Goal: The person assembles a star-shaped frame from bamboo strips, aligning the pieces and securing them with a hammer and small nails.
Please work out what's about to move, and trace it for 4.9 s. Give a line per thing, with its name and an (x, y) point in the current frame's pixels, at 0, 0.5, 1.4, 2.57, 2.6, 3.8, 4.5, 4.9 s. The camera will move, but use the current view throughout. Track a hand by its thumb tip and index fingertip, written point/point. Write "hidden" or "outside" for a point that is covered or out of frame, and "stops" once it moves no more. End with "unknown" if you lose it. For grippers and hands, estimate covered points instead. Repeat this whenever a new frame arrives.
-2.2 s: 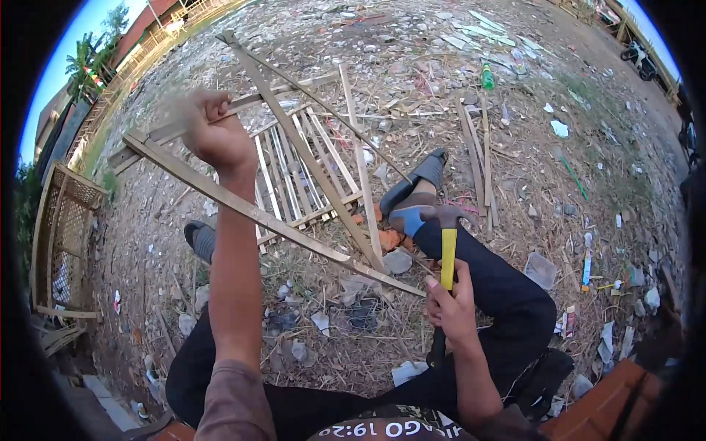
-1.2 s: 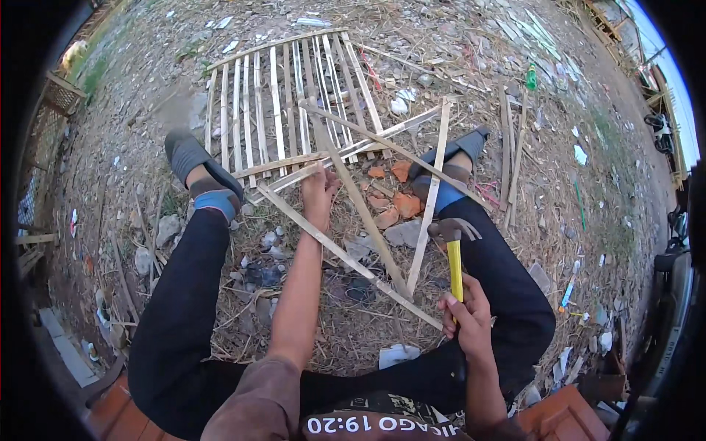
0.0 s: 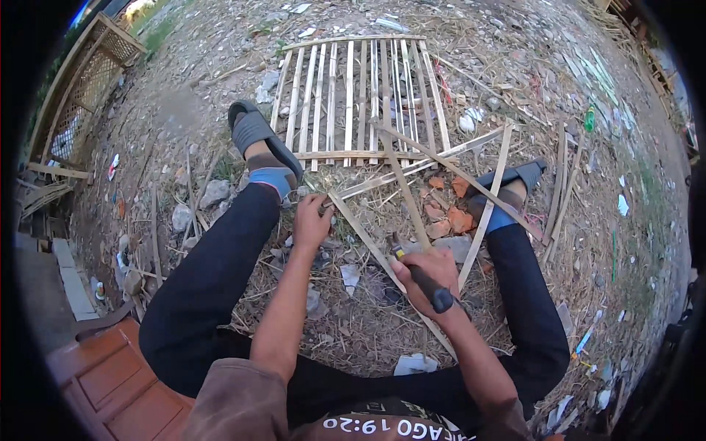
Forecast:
claw hammer with yellow and black handle: (410, 268) (351, 180) (355, 181) (537, 290) (549, 297) (583, 296) (582, 322) (581, 316)
star-shaped bamboo frame: (439, 185) (439, 186) (449, 197) (440, 193) stops
single bamboo strip: (388, 268) (394, 266) hidden (392, 282) stops
left hand: (331, 208)/(325, 195) (329, 215)/(331, 199) (335, 218)/(334, 200) (406, 227)/(411, 224) (398, 224)/(403, 220) (320, 182)/(325, 180) (316, 186)/(320, 186) (303, 186)/(306, 184)
right hand: (394, 267)/(404, 266) (328, 163)/(339, 186) (335, 173)/(342, 190) (579, 276)/(553, 298) (590, 285)/(563, 306) (576, 284)/(575, 302) (594, 305)/(589, 311) (592, 314)/(591, 311)

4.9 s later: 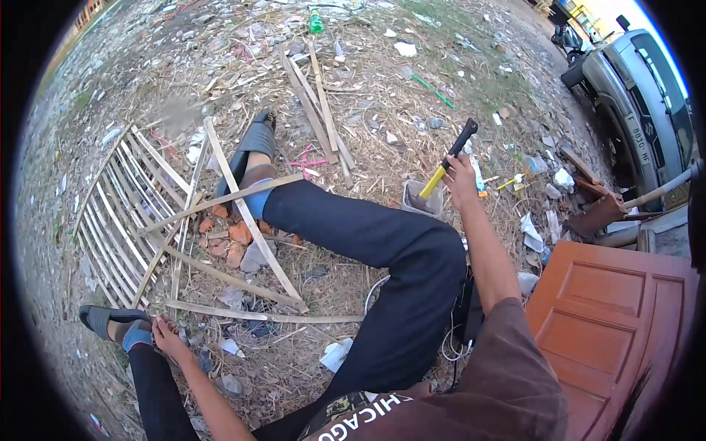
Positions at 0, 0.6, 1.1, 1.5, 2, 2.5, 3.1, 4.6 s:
claw hammer with yellow and black handle: (443, 169) (437, 169) (427, 169) stops
single bamboo strip: (265, 316) (265, 316) (265, 316) (254, 308) (257, 317) (251, 291) (294, 186) (247, 242)
left hand: (158, 318)/(159, 314) (159, 321)/(160, 316) (163, 319)/(165, 317) (180, 309)/(172, 296) (180, 320)/(174, 311) (169, 322)/(160, 313) (184, 303)/(180, 293) (188, 309)/(183, 300)
right hand: (452, 155)/(450, 154) (434, 178)/(437, 172) (434, 148)/(434, 137) (307, 317)/(307, 298) (319, 327)/(316, 309) (282, 286)/(273, 280) (353, 152)/(338, 145) (334, 177)/(318, 163)

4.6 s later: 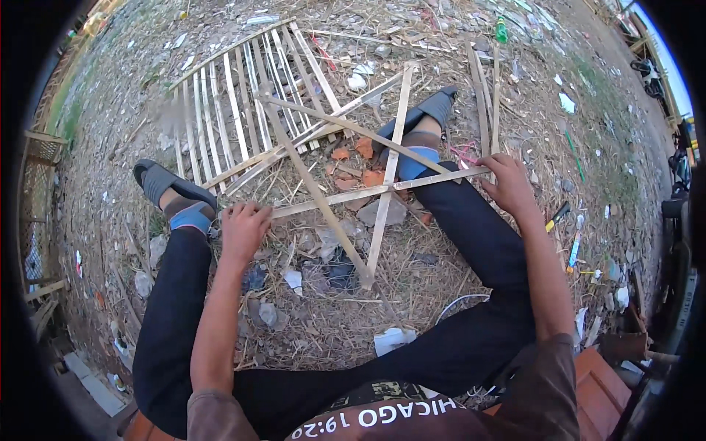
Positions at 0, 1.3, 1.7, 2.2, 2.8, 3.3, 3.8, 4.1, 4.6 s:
single bamboo strip: (370, 192) (372, 178) (363, 184) (368, 190) stops
left hand: (269, 221)/(268, 209) (244, 159)/(244, 164) (244, 174)/(251, 177) (254, 188)/(256, 180) (260, 202)/(259, 201) (253, 200)/(245, 205) (249, 206)/(251, 214) (245, 208)/(248, 213) (264, 215)/(260, 207)
right hand: (485, 183)/(480, 163) (461, 187)/(472, 177) (466, 185)/(474, 174) (467, 186)/(476, 175) (448, 175)/(455, 171) (441, 169)/(451, 171) (452, 171)/(461, 174) stops

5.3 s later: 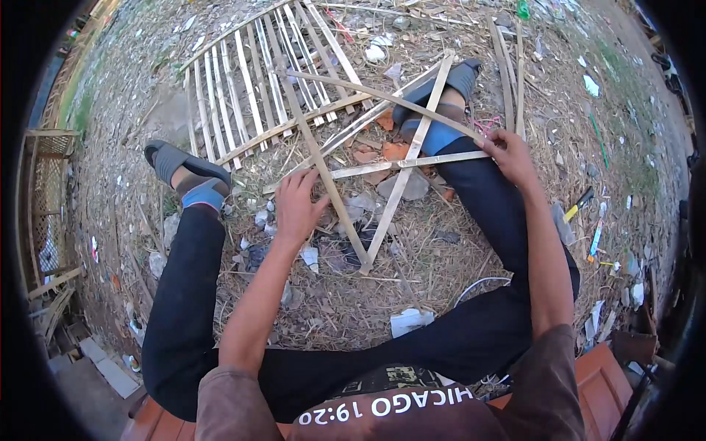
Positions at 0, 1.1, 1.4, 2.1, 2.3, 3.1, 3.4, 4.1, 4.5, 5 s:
star-shaped bamboo frame: (375, 135) (375, 138) (376, 137) (375, 135) (374, 137) (374, 134) (370, 136) (346, 174) (345, 158) (340, 161)
single bamboo strip: (381, 166) (385, 167) (384, 165) (380, 164) (378, 164) (378, 160) (373, 160) (367, 184) (368, 176) (363, 176)
left hand: (327, 197)/(317, 172) (280, 198)/(278, 182) (279, 196)/(279, 182) (280, 194)/(279, 182) (278, 196)/(278, 183) (282, 195)/(277, 182) (278, 204)/(271, 195) (316, 286)/(314, 281) (325, 274)/(324, 265) (314, 258)/(320, 270)
right hand: (481, 142)/(488, 144) (498, 139)/(492, 144) (501, 136)/(495, 139) (485, 138)/(495, 135) (483, 140)/(492, 142) (491, 134)/(503, 135) (494, 122)/(498, 123) (450, 73)/(446, 75) (435, 70)/(431, 73) (413, 80)/(421, 74)

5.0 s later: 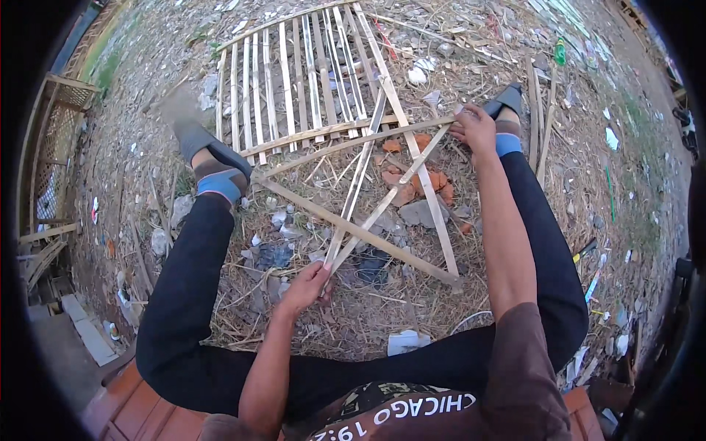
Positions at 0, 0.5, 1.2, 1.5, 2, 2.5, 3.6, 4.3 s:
star-shaped bamboo frame: (372, 176) (372, 175) (369, 181) (370, 184) (370, 195) (371, 193) (364, 176) (348, 145)
single bamboo strip: (392, 195) (393, 193) (386, 200) (392, 203) (394, 213) (401, 219) (494, 229) (448, 206)
left hand: (327, 265)/(331, 278) (334, 265)/(335, 275) (332, 272)/(319, 263) (332, 270)/(328, 268) (333, 237)/(335, 245) (331, 233)/(334, 248) (334, 232)/(330, 245) (318, 204)/(322, 213)
right hand: (456, 111)/(463, 106) (451, 120)/(477, 110) (440, 126)/(462, 115) (436, 131)/(461, 121) (446, 149)/(473, 140) (476, 152)/(478, 145) (507, 98)/(503, 100) (410, 125)/(468, 87)

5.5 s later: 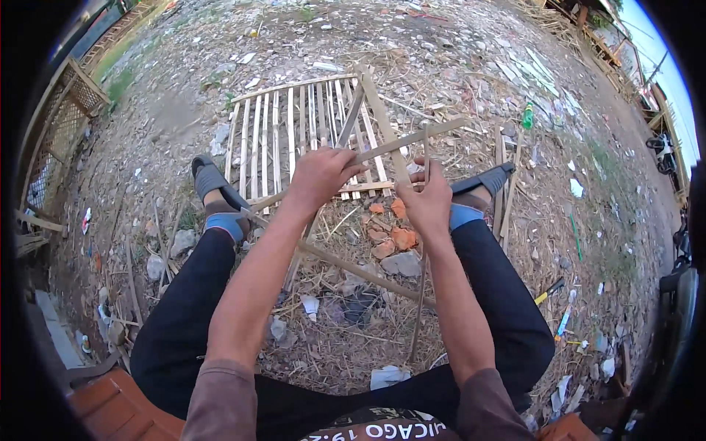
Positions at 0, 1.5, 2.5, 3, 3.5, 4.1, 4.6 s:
star-shaped bamboo frame: (347, 193) (362, 170) (353, 171) (348, 172) (353, 170) (346, 200) (338, 213)
single bamboo strip: (424, 248) (447, 230) (439, 232) (429, 233) (438, 235) (430, 253) (417, 264)
left hand: (362, 168)/(349, 161) (320, 148)/(325, 128) (334, 133)/(331, 123) (352, 96)/(345, 85) (257, 226)/(251, 221) (288, 230)/(304, 231) (297, 233)/(319, 253)
right hand: (404, 184)/(419, 166) (427, 158)/(438, 155) (409, 169)/(419, 167) (398, 171)/(405, 171) (420, 161)/(425, 161) (406, 188)/(411, 188) (389, 201)/(393, 201)

